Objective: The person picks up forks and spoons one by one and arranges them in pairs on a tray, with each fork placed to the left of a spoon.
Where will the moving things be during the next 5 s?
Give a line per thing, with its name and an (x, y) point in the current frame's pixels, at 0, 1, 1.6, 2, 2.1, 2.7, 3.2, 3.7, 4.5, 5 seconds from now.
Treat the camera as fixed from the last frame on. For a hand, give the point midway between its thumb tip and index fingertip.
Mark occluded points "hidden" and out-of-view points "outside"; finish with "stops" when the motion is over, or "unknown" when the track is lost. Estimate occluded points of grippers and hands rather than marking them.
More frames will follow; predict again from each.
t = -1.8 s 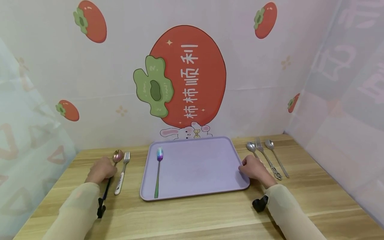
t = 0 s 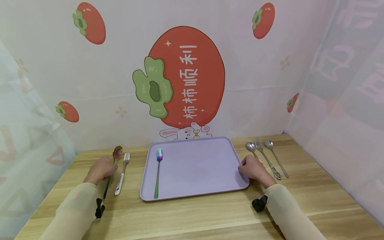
iridescent rainbow spoon: (111, 173) (114, 170) (114, 169) (114, 169) (114, 168) (120, 165) (128, 163) (138, 162) (160, 164) (166, 165)
left hand: (107, 170) (111, 167) (114, 166) (112, 166) (112, 166) (119, 163) (123, 162) (133, 160) (156, 161) (160, 163)

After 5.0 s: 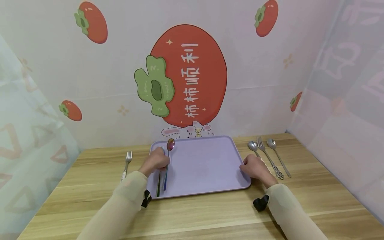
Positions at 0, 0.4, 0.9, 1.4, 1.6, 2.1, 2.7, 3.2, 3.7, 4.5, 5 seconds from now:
left hand: (162, 162) (164, 164) (165, 167) (165, 168) (165, 169) (165, 168) (165, 169) (165, 169) (165, 168) (132, 163) (122, 168)

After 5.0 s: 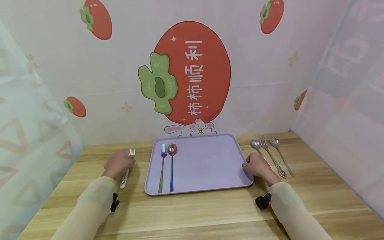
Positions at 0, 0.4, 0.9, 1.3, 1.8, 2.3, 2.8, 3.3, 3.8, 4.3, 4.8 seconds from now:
white-handled fork: (127, 169) (128, 169) (129, 169) (129, 168) (132, 166) (147, 162) (161, 160) (174, 159) (185, 162) (191, 165) (193, 167)
left hand: (125, 164) (125, 166) (126, 165) (126, 165) (130, 163) (144, 158) (158, 156) (172, 153) (181, 157) (186, 161) (188, 163)

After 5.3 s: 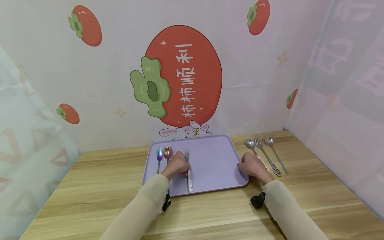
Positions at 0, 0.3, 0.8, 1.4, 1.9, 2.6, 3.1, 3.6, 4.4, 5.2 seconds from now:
left hand: (184, 167) (184, 167) (184, 168) (184, 168) (174, 163) (141, 167) (141, 176) stops

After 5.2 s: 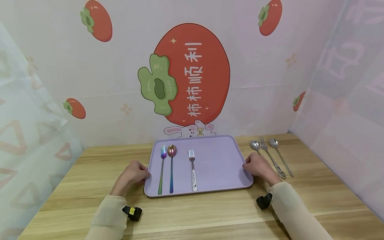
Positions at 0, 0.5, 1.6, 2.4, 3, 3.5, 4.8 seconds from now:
right hand: (246, 168) (245, 162) (258, 156) (262, 158) stops

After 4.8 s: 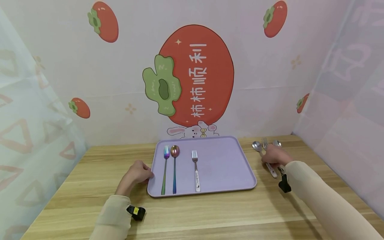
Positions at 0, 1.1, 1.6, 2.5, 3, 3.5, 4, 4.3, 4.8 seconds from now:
white-handled spoon: (266, 159) (267, 151) (264, 148) (252, 151) (245, 154) (237, 153) (228, 154) (223, 155) (216, 157)
right hand: (265, 162) (267, 155) (264, 151) (252, 154) (243, 156) (234, 156) (226, 157) (220, 158) (213, 161)

